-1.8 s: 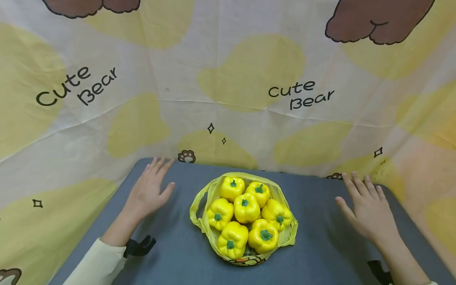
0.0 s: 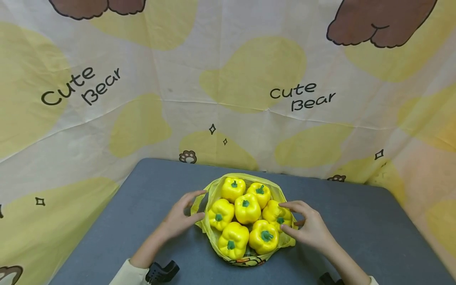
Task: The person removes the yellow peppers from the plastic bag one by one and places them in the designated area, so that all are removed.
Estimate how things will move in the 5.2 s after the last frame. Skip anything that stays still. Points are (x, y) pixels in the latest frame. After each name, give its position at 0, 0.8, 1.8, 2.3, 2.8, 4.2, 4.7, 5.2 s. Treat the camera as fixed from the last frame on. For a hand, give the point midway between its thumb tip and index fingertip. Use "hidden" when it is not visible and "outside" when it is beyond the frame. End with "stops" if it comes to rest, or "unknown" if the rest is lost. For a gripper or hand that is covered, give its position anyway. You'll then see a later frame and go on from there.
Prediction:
yellow bell pepper: (276, 215) (277, 215) (282, 213) (301, 204) (310, 198) (311, 193) stops
left hand: (203, 203) (206, 209) stops
right hand: (277, 217) (274, 216) (282, 209) (299, 196) (311, 189) (315, 186) (317, 191) (299, 202)

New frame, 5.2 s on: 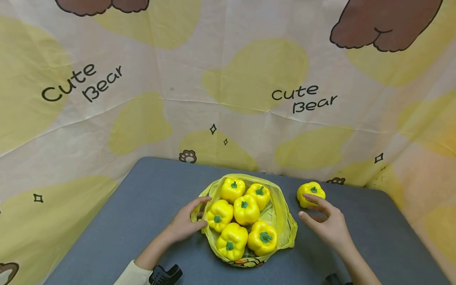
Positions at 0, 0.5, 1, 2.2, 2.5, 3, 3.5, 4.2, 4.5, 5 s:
yellow bell pepper: (262, 237) (262, 237) (262, 237) (263, 237) (265, 237) (273, 228) (290, 220) (325, 199) (336, 189) (348, 186)
right hand: (298, 204) (270, 223) (259, 234) (256, 236) (258, 234) (266, 226) (284, 216) (320, 195) (333, 184) (347, 178)

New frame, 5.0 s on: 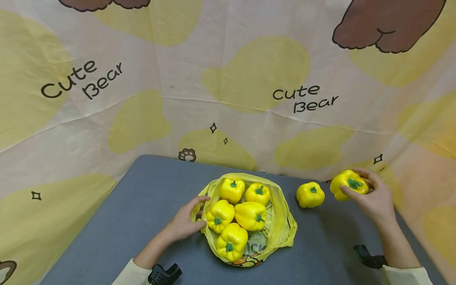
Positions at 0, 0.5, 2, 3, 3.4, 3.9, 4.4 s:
yellow bell pepper: (348, 186) (350, 195) (337, 205) stops
right hand: (347, 179) (348, 188) (334, 197) (333, 197) (324, 197) (302, 199) (276, 206)

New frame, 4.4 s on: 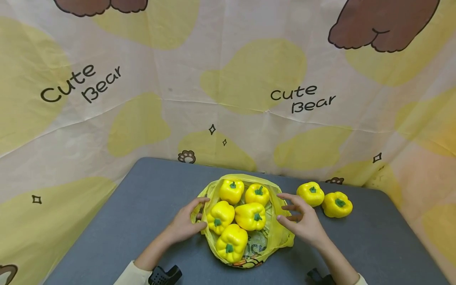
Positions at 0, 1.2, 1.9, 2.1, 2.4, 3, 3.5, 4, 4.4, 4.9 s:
yellow bell pepper: (251, 216) (251, 216) (252, 217) (254, 216) (256, 216) (270, 210) (291, 199) (320, 193) (336, 190) (360, 189)
right hand: (275, 206) (252, 217) (250, 218) (252, 216) (256, 215) (270, 207) (293, 198) (322, 190) (340, 188) (364, 185)

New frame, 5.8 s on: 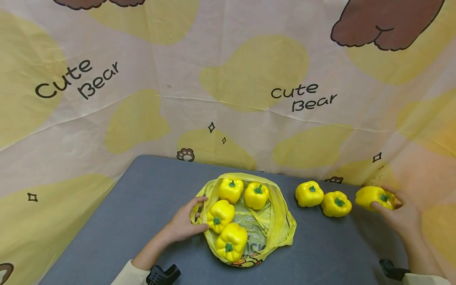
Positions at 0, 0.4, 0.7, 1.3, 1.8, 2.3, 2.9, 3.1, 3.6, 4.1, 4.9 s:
yellow bell pepper: (375, 199) (370, 206) (366, 208) stops
right hand: (376, 195) (371, 202) (366, 203) (363, 203) (363, 201) (355, 196) (325, 199) (314, 201) (282, 211) (248, 232) (227, 244)

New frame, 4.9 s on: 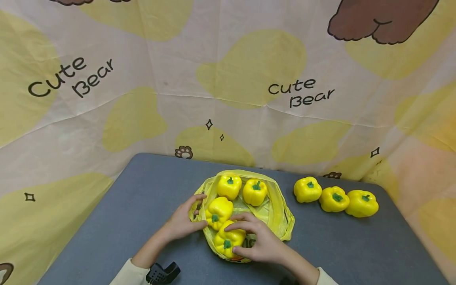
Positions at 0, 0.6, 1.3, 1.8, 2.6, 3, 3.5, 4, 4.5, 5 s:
yellow bell pepper: (229, 239) (229, 239) (233, 236) (242, 226) (278, 208) (292, 208) (302, 208) (305, 209) stops
right hand: (226, 241) (224, 241) (230, 231) (239, 221) (279, 202) (293, 201) (305, 201) (310, 201) stops

